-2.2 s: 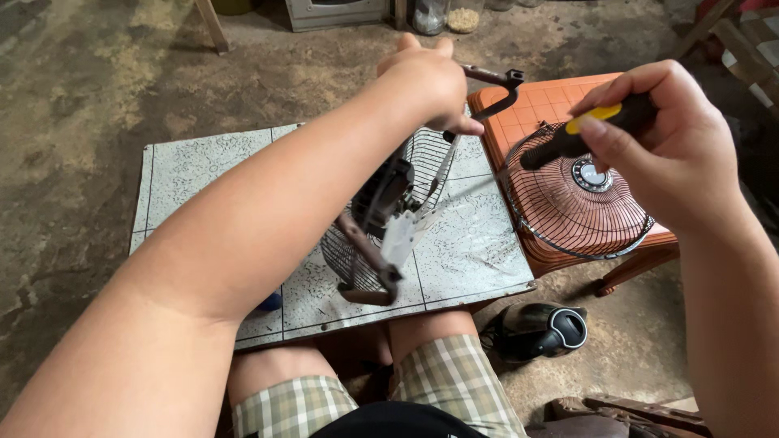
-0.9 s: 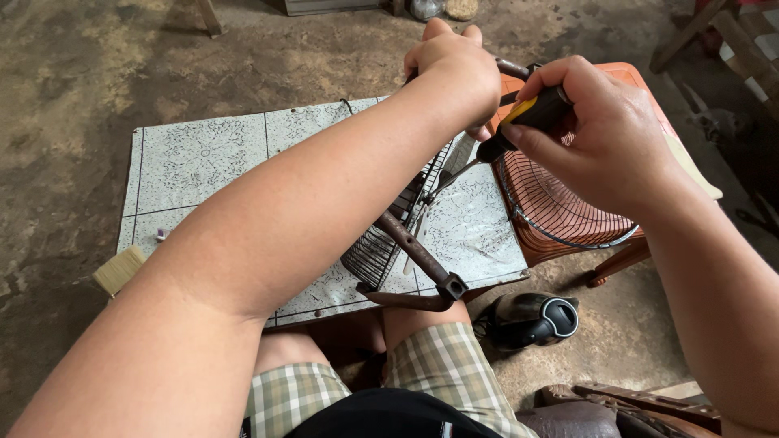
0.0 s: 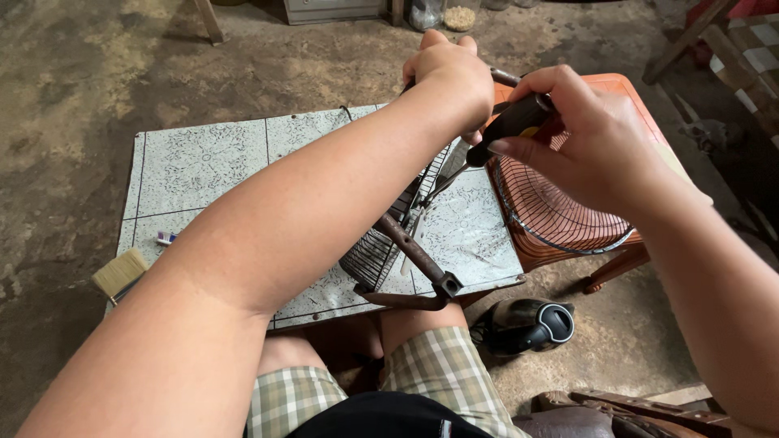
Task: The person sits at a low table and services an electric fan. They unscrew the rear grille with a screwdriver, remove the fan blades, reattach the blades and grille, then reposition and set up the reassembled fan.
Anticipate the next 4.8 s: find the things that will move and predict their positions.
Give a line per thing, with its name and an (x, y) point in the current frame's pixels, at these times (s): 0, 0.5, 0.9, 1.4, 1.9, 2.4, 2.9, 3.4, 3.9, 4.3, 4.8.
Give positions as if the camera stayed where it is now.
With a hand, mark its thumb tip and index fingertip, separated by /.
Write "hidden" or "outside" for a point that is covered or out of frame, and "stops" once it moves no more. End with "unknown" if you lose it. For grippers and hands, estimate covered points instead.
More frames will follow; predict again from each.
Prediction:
electric fan with metal stand: (402, 207) (401, 208) (401, 207) (397, 209) (390, 205) (392, 207) (391, 210) (389, 207) (395, 172) (398, 165) (403, 167)
black and yellow screwdriver: (489, 147) (490, 160) (490, 159) (485, 162) (492, 165) (493, 139) (490, 139) (514, 141) (576, 178) (555, 205) (568, 199)
left hand: (472, 147)/(464, 95) (471, 153)/(462, 91) (471, 150)/(463, 93) (455, 147)/(451, 86) (428, 169)/(438, 109) (445, 131)/(455, 104) (456, 129)/(463, 109) (457, 123)/(466, 108) (453, 114)/(476, 123) (426, 142)/(424, 124) (419, 216)/(357, 194)
right hand: (501, 150)/(526, 100) (488, 157)/(522, 116) (490, 160)/(518, 118) (489, 167)/(522, 123) (513, 162)/(538, 132) (515, 113)/(537, 88) (507, 112)/(526, 85) (536, 106)/(544, 83) (519, 153)/(524, 114) (521, 161)/(515, 155) (530, 155)/(523, 141)

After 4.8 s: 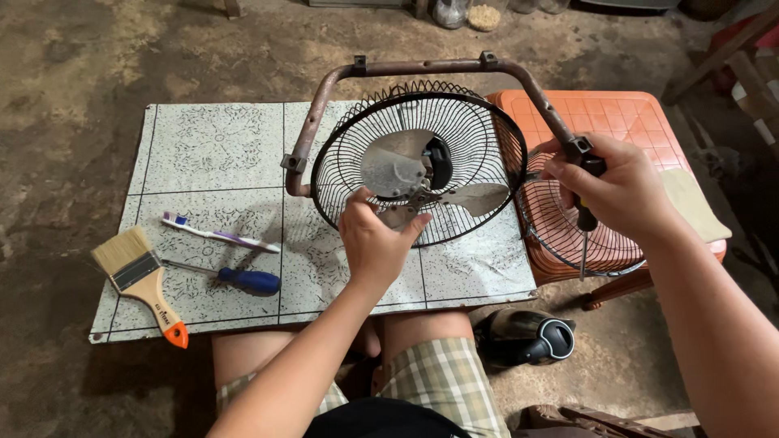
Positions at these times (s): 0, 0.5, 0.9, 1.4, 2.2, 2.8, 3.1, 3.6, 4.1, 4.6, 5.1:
electric fan with metal stand: (420, 167) (421, 165) (431, 169) (440, 173) (447, 171) (449, 171) (450, 171) (456, 174) stops
black and yellow screwdriver: (587, 217) (606, 214) (658, 194) (685, 76) (548, 149) (555, 144) (553, 145) (554, 141) (548, 136) (549, 146) (554, 149)
left hand: (431, 218)/(369, 189) (435, 209)/(386, 173) (445, 211)/(396, 175) (453, 211)/(406, 173) (464, 215)/(413, 175) (467, 217)/(415, 175) (468, 216)/(414, 174) (472, 221)/(417, 178) stops
right hand: (553, 168)/(546, 152) (563, 168)/(567, 133) (641, 132)/(650, 100) (730, 102)/(693, 77) (577, 168)/(564, 125) (586, 158)/(576, 114) (585, 158)/(573, 114) (587, 145)/(567, 108) (573, 142)/(560, 97) (552, 116)/(597, 113) (568, 155)/(576, 117)

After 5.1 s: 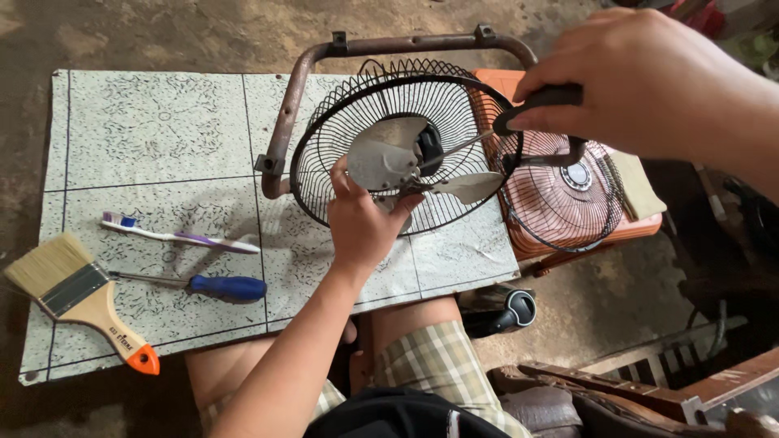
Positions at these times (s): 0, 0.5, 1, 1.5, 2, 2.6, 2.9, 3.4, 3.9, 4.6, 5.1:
black and yellow screwdriver: (509, 122) (514, 145) (514, 138) (519, 135) (516, 136) (512, 137) (510, 136) (507, 136) (503, 114) stops
right hand: (523, 128)/(529, 91) (529, 121)/(553, 111) (531, 119)/(541, 108) (536, 114)/(552, 101) (536, 115)/(545, 105) (529, 123)/(540, 107) (529, 119)/(542, 102) (520, 125)/(533, 106) (519, 132)/(528, 77) (535, 114)/(519, 66) (512, 112)/(519, 62)

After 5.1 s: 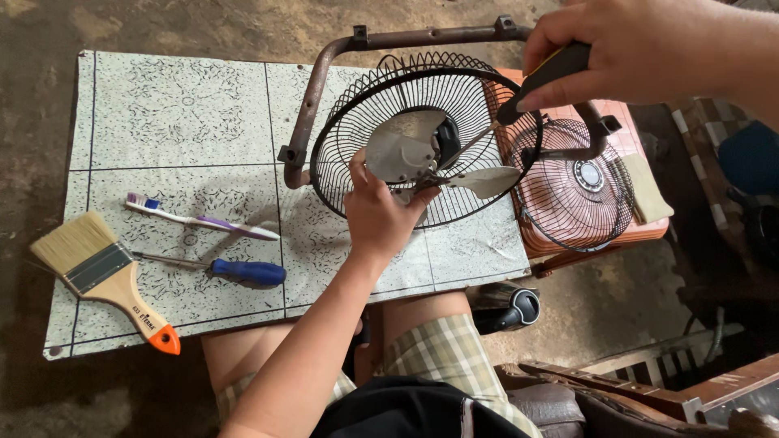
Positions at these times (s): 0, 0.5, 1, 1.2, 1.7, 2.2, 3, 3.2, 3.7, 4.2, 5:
electric fan with metal stand: (426, 145) (422, 143) (425, 145) (423, 144) (422, 140) (427, 143) (432, 142) (435, 141) (434, 141) (418, 135) (393, 137)
black and yellow screwdriver: (512, 109) (504, 108) (508, 110) (507, 110) (511, 123) (515, 117) (511, 113) (519, 113) (524, 121) (506, 118) (719, 104)
left hand: (439, 191)/(384, 146) (437, 190)/(379, 147) (439, 191)/(380, 146) (436, 188)/(378, 144) (437, 182)/(375, 142) (441, 188)/(376, 148) (445, 190)/(380, 149) (446, 190)/(382, 150) (449, 188)/(387, 150) (438, 183)/(366, 142) (389, 183)/(342, 134)
right hand: (525, 112)/(534, 61) (521, 113)/(527, 59) (546, 118)/(546, 70) (533, 117)/(533, 64) (555, 146)/(520, 95) (552, 131)/(567, 89) (554, 124)/(532, 74) (542, 128)/(538, 70) (572, 132)/(557, 79) (537, 133)/(544, 92) (685, 138)/(701, 96)

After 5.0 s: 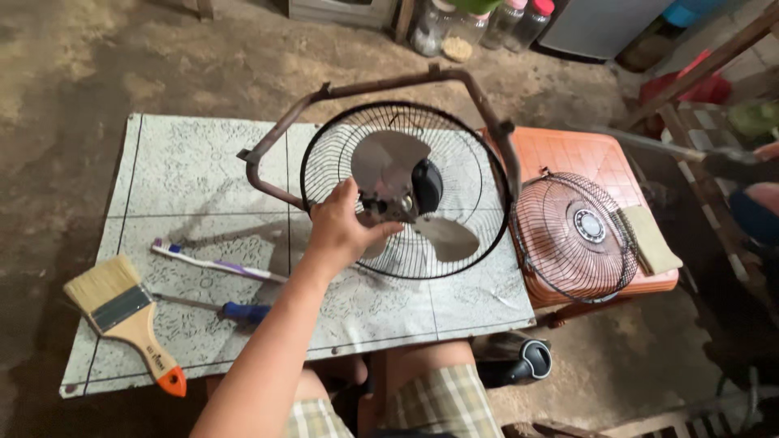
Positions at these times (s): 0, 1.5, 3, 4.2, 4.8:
electric fan with metal stand: (407, 186) (419, 195) (421, 196) stops
black and yellow screwdriver: (718, 162) (510, 217) (515, 227) stops
left hand: (403, 229)/(359, 182) (403, 240)/(364, 171) (411, 245)/(367, 171) stops
right hand: (689, 192)/(700, 154) (543, 236)/(526, 207) (549, 253)/(531, 220) (554, 257)/(535, 221) (555, 256)/(539, 222)

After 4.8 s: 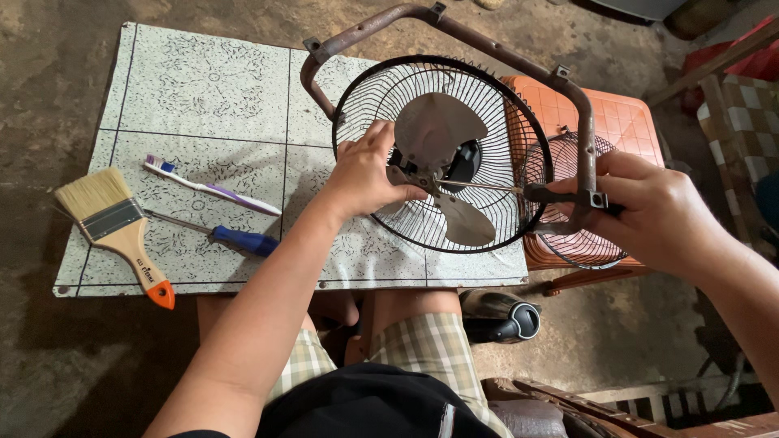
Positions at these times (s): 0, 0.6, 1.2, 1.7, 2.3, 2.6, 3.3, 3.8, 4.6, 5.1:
right hand: (569, 224)/(558, 188) (574, 223)/(559, 187) (572, 225)/(559, 189) (578, 225)/(563, 188) (576, 225)/(561, 188) (576, 226)/(562, 188) (575, 222)/(563, 187) (570, 196)/(574, 187) (559, 208)/(568, 177) (566, 207)/(573, 165)

